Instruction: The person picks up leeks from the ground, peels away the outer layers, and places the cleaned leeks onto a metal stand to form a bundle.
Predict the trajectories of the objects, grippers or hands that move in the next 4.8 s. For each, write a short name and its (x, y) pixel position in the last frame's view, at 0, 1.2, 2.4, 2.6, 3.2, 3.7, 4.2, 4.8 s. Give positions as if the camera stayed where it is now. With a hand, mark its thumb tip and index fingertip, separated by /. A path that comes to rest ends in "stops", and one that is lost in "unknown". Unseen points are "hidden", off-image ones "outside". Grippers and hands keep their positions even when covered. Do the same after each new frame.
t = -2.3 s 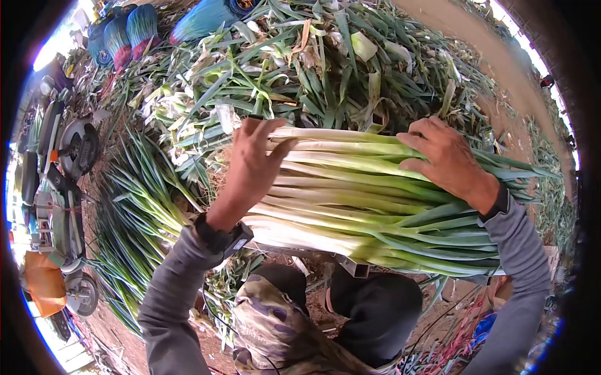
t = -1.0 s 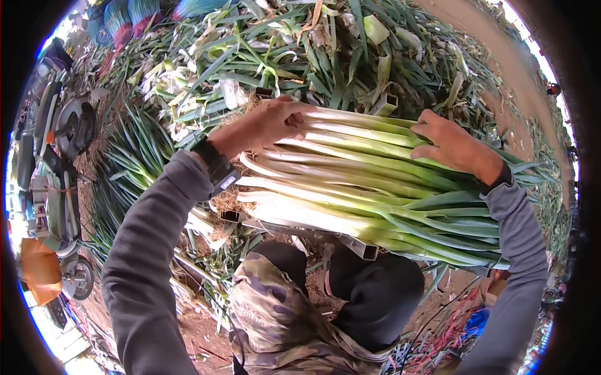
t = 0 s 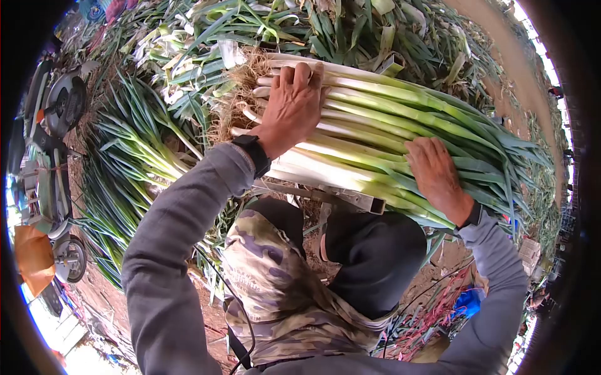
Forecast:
small bunch of leeks: hidden (136, 208) (136, 208) (129, 199) (115, 194) (156, 180) (150, 187) (150, 187)
left hand: (327, 91)/(320, 64) (194, 261)/(199, 259) (163, 219)/(165, 222) (156, 203)/(151, 209) (141, 186)/(143, 180) (193, 191)/(194, 195) (167, 226)/(161, 228) (170, 234)/(164, 231)
right hand: (411, 161)/(409, 142) (553, 251)/(562, 217) (298, 243)/(298, 227) (297, 254)/(291, 234) (291, 255)/(281, 237) (314, 262)/(303, 250) (317, 253)/(305, 244) (319, 253)/(305, 244)

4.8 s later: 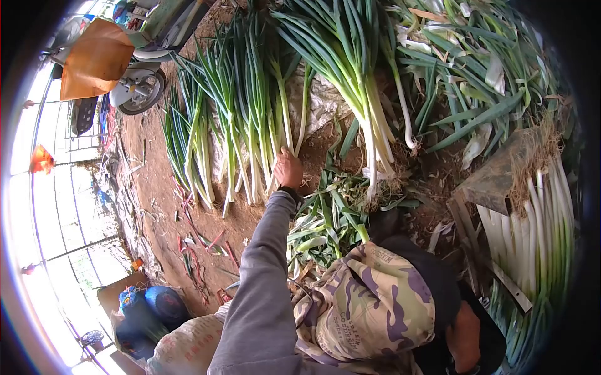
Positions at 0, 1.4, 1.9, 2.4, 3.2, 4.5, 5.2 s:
thick leek: (283, 98) (296, 93) (309, 101) (324, 102) (379, 94) (389, 89) hidden
slender leek: (306, 98) (319, 95) (326, 103) (332, 115) (330, 108) (391, 118) hidden
left hand: (292, 157)/(286, 149) (321, 148)/(329, 146) (340, 165)/(341, 158) (356, 164)/(355, 158) (339, 169)/(346, 166) (445, 179)/(476, 102) unknown
right hand: (452, 321)/(451, 306) (450, 318)/(454, 294) (449, 314)/(453, 294) (435, 248)/(441, 230) (438, 187)/(416, 177) unknown

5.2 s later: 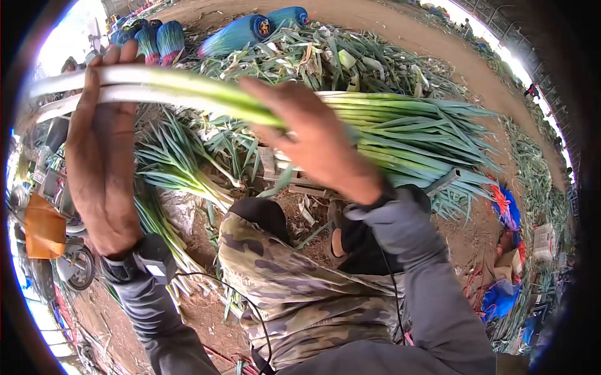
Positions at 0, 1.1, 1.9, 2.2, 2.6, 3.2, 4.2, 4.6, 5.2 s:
thick leek: (207, 89) (336, 110) (336, 115) (329, 118) (329, 118) hidden hidden hidden hidden
slender leek: (202, 102) (334, 109) (334, 112) (327, 117) hidden hidden hidden hidden hidden
curved leek: hidden hidden hidden hidden hidden (167, 241) (180, 199) (186, 202) (186, 202)
left hand: (87, 80)/(108, 56) (271, 114)/(271, 105) (292, 114)/(293, 99) (293, 117)/(297, 106) (254, 126)/(249, 112) (194, 266)/(182, 271) (220, 213)/(211, 214) (178, 229)/(173, 232) (183, 241)/(179, 244)
right hand: (256, 128)/(242, 87) (376, 111)/(365, 101) (371, 115)/(372, 108) (372, 118)/(371, 110) (398, 119)/(390, 104) (344, 169)/(335, 161) (309, 182)/(296, 170) (315, 180)/(301, 168) (313, 184)/(300, 173)

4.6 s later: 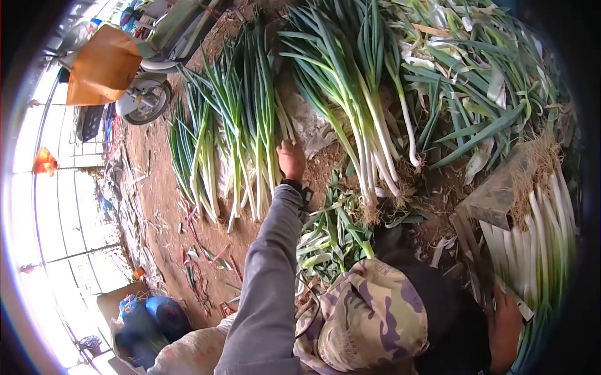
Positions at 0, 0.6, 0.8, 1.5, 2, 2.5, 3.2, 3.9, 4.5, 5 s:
pair of leeks: (279, 105) (283, 111) (283, 115) (284, 111) (315, 122) (292, 293) hidden (555, 299) (561, 271) (560, 264)
left hand: (302, 143)/(291, 141) (296, 161)/(289, 158) (293, 162)/(283, 160) (301, 150)/(290, 149) (336, 173)/(338, 173) (288, 314)/(299, 303) outside (564, 242)/(566, 229) (554, 223)/(566, 217) (564, 238)/(571, 234)
right hand: (490, 312)/(499, 285) (485, 312)/(493, 285) (485, 311)/(493, 285) (483, 316)/(492, 290) (482, 322)/(492, 299) (374, 297)/(334, 278) unknown

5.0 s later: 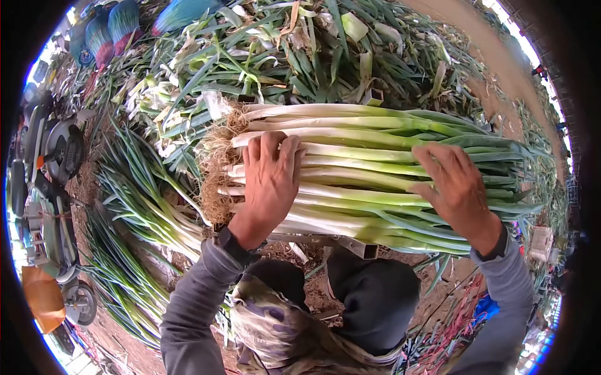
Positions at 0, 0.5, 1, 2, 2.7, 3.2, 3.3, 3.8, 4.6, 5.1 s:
pair of leeks: (362, 148) (349, 148) (349, 148) (349, 148) (349, 148) hidden hidden hidden hidden hidden
few long leeks: hidden hidden hidden hidden (147, 286) (147, 286) (147, 286) (148, 291) (152, 264) (170, 244)
left hand: (299, 151)/(300, 139) (300, 152)/(298, 134) (299, 151)/(299, 128) (258, 139)/(231, 120) (164, 241)/(168, 234) (191, 303)/(181, 307) (190, 302)/(181, 307) (185, 300)/(184, 301) (185, 278)/(183, 279) (181, 257)/(181, 260)
right hand: (420, 186)/(422, 152) (411, 174)/(409, 156) (414, 178)/(409, 155) (408, 159)/(406, 126) (461, 208)/(454, 179) (477, 267)/(475, 238) (465, 295)/(466, 262) (311, 294)/(299, 269) (302, 281)/(294, 258) (299, 289)/(285, 269)

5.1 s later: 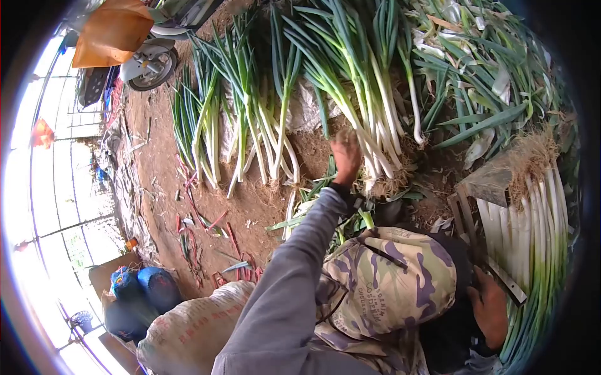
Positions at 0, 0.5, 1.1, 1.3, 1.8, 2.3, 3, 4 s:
single long leek: (285, 105) (289, 107) (323, 107) (323, 107) (323, 107) (323, 107) (323, 107) hidden
pair of rooted leeks: (255, 112) (255, 112) (255, 112) (255, 112) (258, 111) (314, 94) (473, 256) hidden
left hand: (358, 132)/(345, 132) (292, 156)/(287, 154) (276, 159)/(257, 157) (277, 162)/(254, 156) (280, 154)/(283, 152) (376, 122)/(382, 110) (518, 329)/(519, 313) unknown
right hand: (471, 293)/(478, 269) (472, 290)/(479, 269) (471, 290)/(476, 266) (475, 293)/(477, 269) (472, 290)/(477, 268) (485, 277)/(493, 256) (557, 305)/(570, 271) unknown

